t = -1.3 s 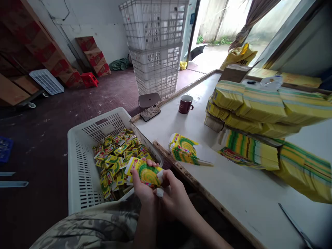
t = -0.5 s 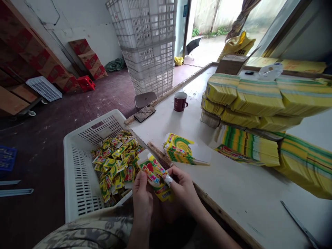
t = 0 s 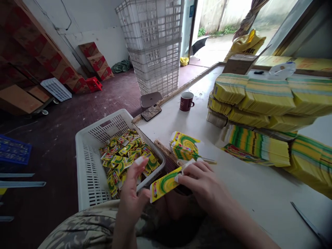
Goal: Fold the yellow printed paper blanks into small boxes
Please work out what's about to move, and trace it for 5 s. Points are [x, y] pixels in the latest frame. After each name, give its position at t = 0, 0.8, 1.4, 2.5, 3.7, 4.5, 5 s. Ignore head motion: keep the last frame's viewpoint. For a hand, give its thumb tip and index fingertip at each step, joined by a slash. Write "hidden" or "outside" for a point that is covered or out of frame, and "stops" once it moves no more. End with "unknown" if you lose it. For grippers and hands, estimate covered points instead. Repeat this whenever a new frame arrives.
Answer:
yellow printed paper box blank: [167, 183] [176, 185] [168, 181] [167, 172] hidden hidden hidden
yellow printed paper box blank: hidden hidden hidden hidden [185, 142] [150, 176] [151, 177]
left hand: [155, 188]/[142, 159] [179, 192]/[177, 178] [171, 188]/[165, 171] [158, 172]/[150, 165] [149, 167]/[141, 160] [136, 173]/[153, 163] unknown
right hand: [182, 179]/[176, 186] [174, 177]/[168, 165] [182, 182]/[169, 172] [183, 178]/[172, 172] [202, 152]/[196, 145] [168, 187]/[163, 176] [159, 193]/[158, 180]

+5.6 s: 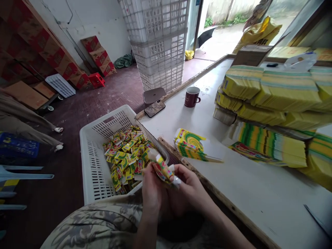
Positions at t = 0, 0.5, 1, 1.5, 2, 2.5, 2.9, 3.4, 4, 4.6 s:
yellow printed paper box blank: [163, 169] [164, 171] [170, 177] [175, 178] [174, 182] [174, 178] [175, 182] [172, 172] stops
left hand: [148, 168]/[159, 166] [151, 165]/[150, 160] [177, 185]/[164, 163] [180, 187]/[170, 164] [179, 189]/[175, 167] [178, 188]/[173, 171] [175, 192]/[174, 173] [173, 176]/[156, 160] [166, 170]/[162, 165] [166, 171]/[163, 165]
right hand: [168, 178]/[169, 176] [184, 174]/[174, 174] [182, 179]/[177, 161] [186, 167]/[167, 168] [177, 183]/[166, 165] [186, 183]/[172, 173] [189, 189]/[177, 187] [194, 177]/[178, 169] [184, 184]/[177, 167] [186, 168]/[180, 157]

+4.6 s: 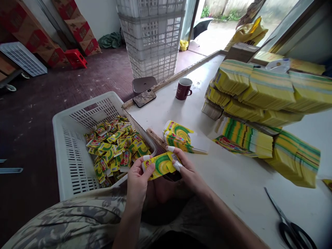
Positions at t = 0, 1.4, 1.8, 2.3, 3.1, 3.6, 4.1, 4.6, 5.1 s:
yellow printed paper box blank: hidden [177, 133] [147, 163] [147, 165] [163, 167] [173, 174] [161, 174] stops
left hand: [153, 163]/[150, 157] [154, 159]/[152, 154] [142, 167]/[151, 155] [142, 169]/[148, 158] [169, 185]/[155, 153] [176, 187]/[166, 160] [167, 177]/[158, 158] [167, 181]/[160, 161] [166, 181]/[157, 158]
right hand: [173, 160]/[168, 149] [193, 143]/[187, 132] [163, 173]/[162, 156] [157, 176]/[158, 166] [170, 177]/[164, 179] [165, 169]/[162, 155] [169, 175]/[155, 159] [170, 175]/[165, 175] [168, 180]/[164, 176]

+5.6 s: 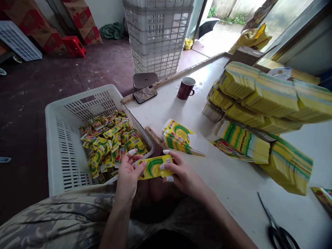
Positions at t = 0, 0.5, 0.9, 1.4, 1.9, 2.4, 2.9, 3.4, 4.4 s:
yellow printed paper box blank: hidden hidden [178, 133] [177, 133] [129, 168] [151, 160] [150, 158] [153, 156] [159, 173]
left hand: [145, 160]/[136, 151] [147, 162]/[139, 154] [124, 150]/[109, 145] [138, 154]/[135, 148] [112, 166]/[133, 158] [139, 156]/[147, 153] [143, 158]/[145, 158] [127, 160]/[130, 148] [164, 178]/[163, 163]
right hand: [166, 173]/[162, 167] [160, 175]/[165, 152] [193, 142]/[190, 131] [191, 144]/[191, 130] [142, 188]/[144, 166] [153, 168]/[155, 157] [153, 169]/[157, 167] [176, 162]/[165, 158] [158, 172]/[155, 154]

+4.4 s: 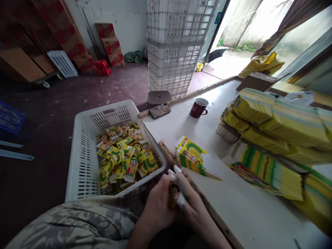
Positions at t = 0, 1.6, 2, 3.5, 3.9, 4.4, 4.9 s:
yellow printed paper box blank: [174, 192] [190, 185] [183, 187] hidden hidden hidden hidden
yellow printed paper box blank: hidden hidden hidden [164, 171] [161, 175] [180, 177] [185, 184]
left hand: [178, 198]/[178, 182] [183, 182]/[172, 172] [177, 181]/[168, 171] unknown

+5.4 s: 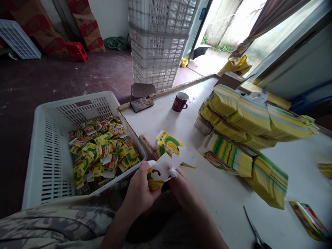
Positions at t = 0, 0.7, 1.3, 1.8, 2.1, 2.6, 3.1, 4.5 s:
yellow printed paper box blank: [158, 174] [159, 174] [158, 170] [153, 167] [151, 170] [152, 170] [154, 168] hidden
left hand: [159, 182]/[152, 163] [158, 181]/[155, 168] [156, 178]/[148, 158] [146, 164]/[138, 158] [146, 165]/[138, 158] [147, 165]/[139, 159] [148, 165]/[140, 159] [114, 170]/[134, 160]
right hand: [169, 165]/[160, 165] [162, 170]/[157, 162] [168, 175]/[163, 158] [167, 174]/[162, 163] [167, 178]/[158, 172] [168, 178]/[159, 172] [166, 175]/[162, 160] [139, 198]/[143, 172]

